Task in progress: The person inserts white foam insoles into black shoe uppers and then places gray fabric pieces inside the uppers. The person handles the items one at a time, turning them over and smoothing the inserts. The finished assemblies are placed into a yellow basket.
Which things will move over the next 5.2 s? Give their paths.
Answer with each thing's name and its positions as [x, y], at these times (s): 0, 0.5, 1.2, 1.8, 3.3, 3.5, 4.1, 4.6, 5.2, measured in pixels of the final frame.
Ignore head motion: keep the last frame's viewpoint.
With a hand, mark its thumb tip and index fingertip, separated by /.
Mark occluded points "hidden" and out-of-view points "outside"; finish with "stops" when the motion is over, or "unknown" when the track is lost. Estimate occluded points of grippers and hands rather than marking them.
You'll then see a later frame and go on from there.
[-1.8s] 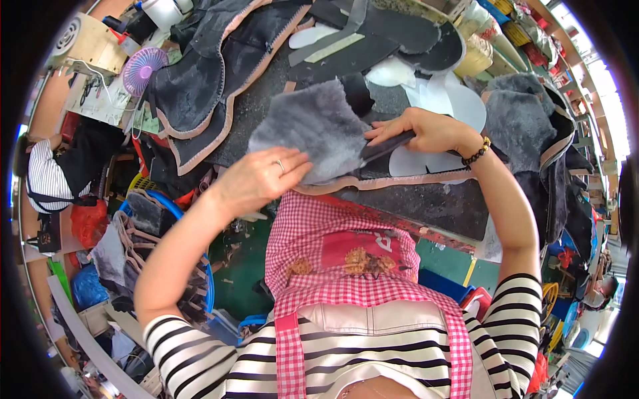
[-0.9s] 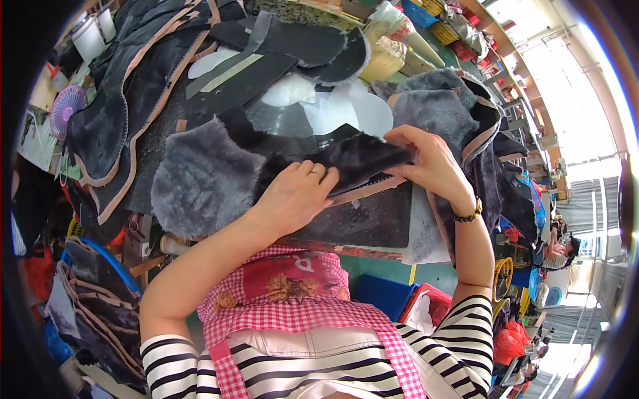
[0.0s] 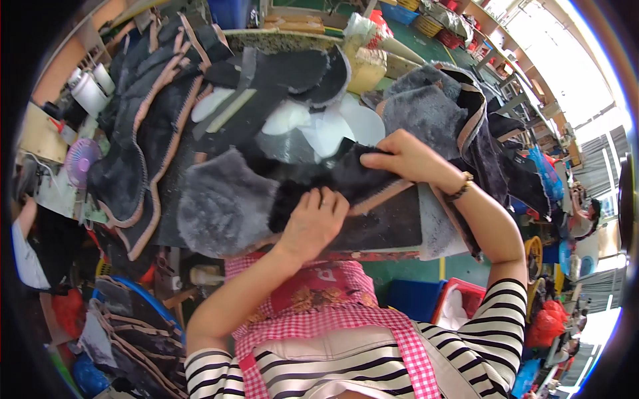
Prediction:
black shoe upper with gray fur lining: [285, 195] [176, 223] [311, 126] [326, 292] [502, 147] stops
black shoe upper with tan trim: [122, 155] [122, 155] [122, 155] [122, 155] [142, 89] [234, 84] [257, 136] [262, 145] [231, 148]
white half-moon foam insert: hidden hidden hidden hidden hidden hidden [255, 201] [230, 211] [158, 195]
left hand: [330, 212]/[333, 195] [188, 281]/[187, 247] [215, 175]/[238, 149] [294, 324]/[292, 283] [117, 101]/[117, 98] [238, 100]/[230, 98] [223, 191]/[220, 188] [209, 199]/[189, 174] [145, 160]/[136, 152]
right hand: [372, 160]/[384, 155] [144, 194]/[175, 174] [326, 175]/[328, 90] [372, 291]/[361, 249] [465, 154]/[463, 138] [386, 146]/[396, 153] [282, 171]/[278, 175] [261, 198]/[267, 182] [324, 152]/[322, 161]

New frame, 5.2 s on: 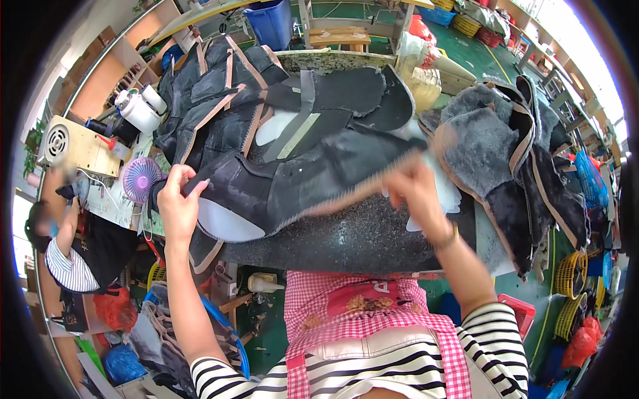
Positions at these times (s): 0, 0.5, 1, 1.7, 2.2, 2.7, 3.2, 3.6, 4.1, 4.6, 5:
black shoe upper with tan trim: [300, 180] [319, 227] [319, 227] [319, 227] [319, 227] [319, 227] [318, 228] [316, 223] [405, 282] [418, 151] [513, 163]
white half-moon foam insert: [228, 221] [255, 249] [255, 249] [255, 249] [255, 249] [255, 249] [255, 249] [255, 249] hidden hidden hidden
white notched foam insert: hidden hidden [291, 131] [299, 129] [273, 124] [370, 222] [373, 218] [361, 223] hidden hidden hidden
gray and purple fur lining with black backing: [324, 110] [323, 114] [285, 91] [285, 96] [285, 96] [285, 96] [285, 96] [285, 96] [285, 96] [285, 96] [278, 98]
black-backed fur lining: [390, 106] [390, 106] [366, 106] [359, 115] stops
left hand: [211, 187]/[201, 180] [288, 158]/[268, 145] [265, 115]/[262, 107] [273, 127]/[276, 125] [223, 135]/[234, 139] [340, 242]/[339, 248] [354, 253]/[361, 230] [332, 249]/[341, 237] [362, 288]/[362, 261] [398, 160]/[395, 149] [278, 116]/[282, 101]
right hand: [387, 180]/[386, 188] [370, 177]/[364, 153] [336, 153]/[332, 130] [301, 153]/[306, 136] [323, 126]/[303, 128] [394, 236]/[384, 218] [378, 238]/[377, 229] [373, 250]/[372, 237] [392, 283]/[392, 252] [437, 177]/[418, 155] [531, 198]/[521, 171]

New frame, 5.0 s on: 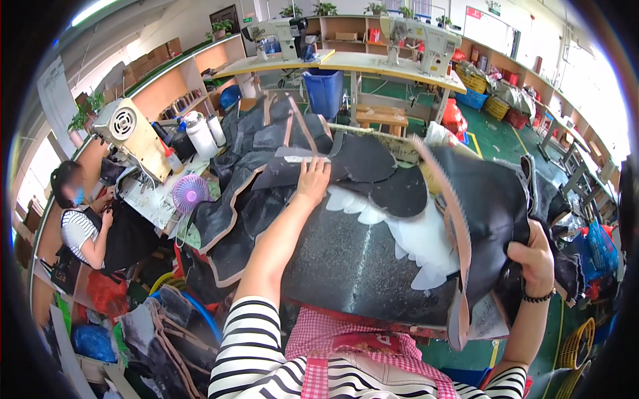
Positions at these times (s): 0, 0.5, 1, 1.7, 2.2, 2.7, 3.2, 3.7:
black shoe upper with tan trim: [484, 219] [420, 293] [348, 302] [346, 309] [353, 311] [346, 316] [344, 332] [338, 339]
gray and purple fur lining with black backing: [324, 165] [346, 266] [339, 259] [352, 269] [353, 270] [356, 272] [359, 273] [367, 266]
left hand: [322, 180]/[327, 168] [346, 301]/[345, 279] [312, 258]/[304, 262] [310, 269]/[311, 283] [318, 302]/[319, 286] [315, 333]/[317, 310] [321, 336]/[324, 317] [308, 355]/[314, 341]
right hand: [508, 251]/[503, 232] [489, 303]/[478, 287] [364, 305]/[357, 302] [366, 305]/[357, 303] [370, 305]/[365, 300] [366, 315]/[369, 297] [355, 325]/[340, 299] [361, 332]/[338, 306]

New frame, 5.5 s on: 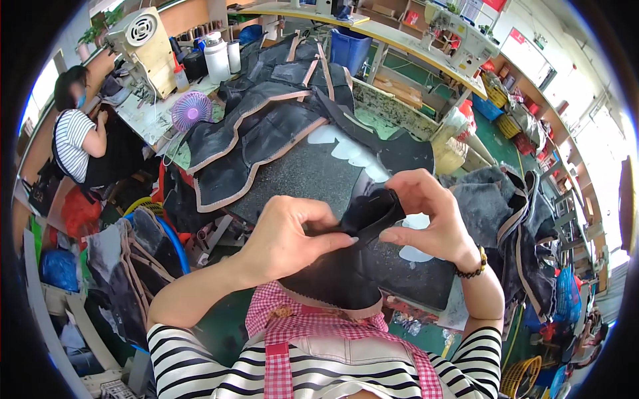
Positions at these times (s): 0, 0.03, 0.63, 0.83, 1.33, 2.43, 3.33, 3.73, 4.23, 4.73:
black shoe upper with tan trim: [339, 269] [340, 269] [341, 283] [343, 289] [347, 300] [415, 176] [294, 220] [288, 218] [281, 199] [311, 199]
gray and purple fur lining with black backing: [369, 204] [370, 204] [368, 221] [371, 223] [373, 253] [436, 146] [323, 201] [321, 203] [318, 206] [304, 193]
left hand: [345, 249]/[335, 237] [343, 246]/[335, 236] [337, 270]/[339, 247] [340, 274]/[347, 247] [331, 287]/[343, 264] [358, 165]/[384, 154] [326, 268]/[342, 254] [335, 270]/[353, 252] [281, 261]/[304, 254] [278, 255]/[283, 223]
right hand: [382, 235]/[383, 191] [383, 233]/[389, 187] [389, 240]/[395, 223] [389, 243]/[395, 228] [384, 264]/[389, 236] [435, 207]/[442, 194] [374, 249]/[380, 226] [384, 232]/[397, 225] [406, 216]/[400, 200] [344, 210]/[334, 191]

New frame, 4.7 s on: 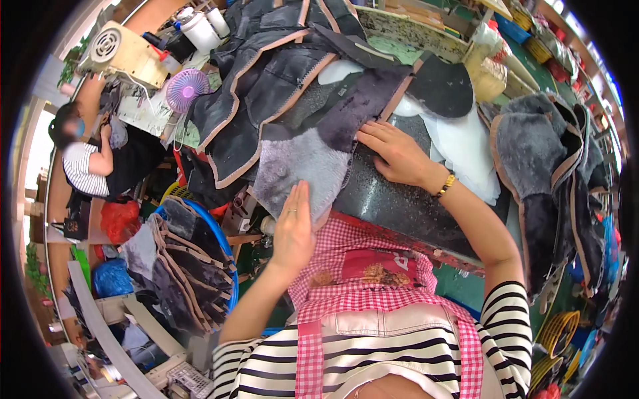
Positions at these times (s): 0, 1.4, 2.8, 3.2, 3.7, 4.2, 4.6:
black shoe upper with tan trim: [334, 150] [368, 268] [384, 254] [414, 185] [397, 190] stops
gray and purple fur lining with black backing: [324, 145] [322, 231] [345, 202] [357, 171] [360, 185] [362, 194] [361, 197]
left hand: [308, 218]/[306, 183] [297, 286]/[302, 276] [341, 237]/[334, 223] [320, 187]/[323, 181] [380, 224]/[395, 200] [401, 230]/[420, 204] [413, 222]/[422, 203]
right hand: [376, 156]/[359, 136] [389, 249]/[407, 225] [377, 241]/[408, 216] [444, 191]/[460, 172] [425, 217]/[422, 196] [478, 223]/[487, 193] [478, 226]/[491, 206]

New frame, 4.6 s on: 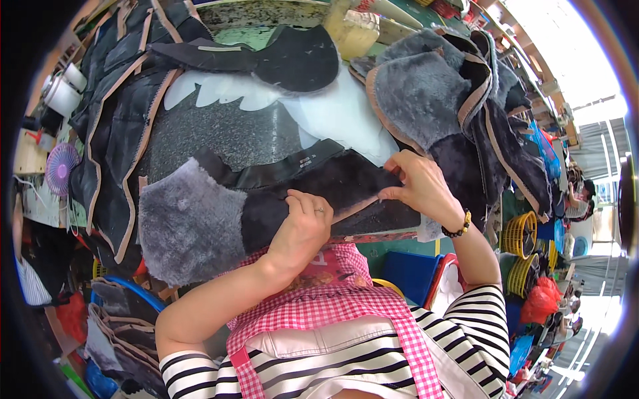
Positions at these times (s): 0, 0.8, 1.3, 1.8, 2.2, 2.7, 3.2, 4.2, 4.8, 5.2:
black shoe upper with tan trim: [280, 190] [289, 191] [144, 154] [161, 93] hidden [513, 136] stops
gray and purple fur lining with black backing: [245, 214] [235, 213] [284, 215] [446, 75] hidden [522, 96] stops
black shoe upper with tan trim: [92, 150] [92, 150] [92, 150] [92, 150] [92, 150] [92, 150] [91, 84] [250, 118] stops
left hand: [309, 219]/[311, 196] [287, 220]/[303, 199] [138, 248]/[107, 172] [104, 149]/[80, 84] [576, 101]/[605, 108] [371, 112]/[389, 89] [66, 106]/[67, 106] [346, 141]/[346, 136] [330, 123]/[340, 109] [349, 117]/[353, 113]
right hand: [384, 195]/[392, 169] [385, 177]/[370, 114] [152, 101]/[189, 120] [225, 220]/[221, 102] [451, 279]/[451, 291] [431, 211]/[433, 201] [369, 188]/[365, 179] [378, 146]/[378, 130] [351, 153]/[343, 131] [362, 155]/[358, 135]

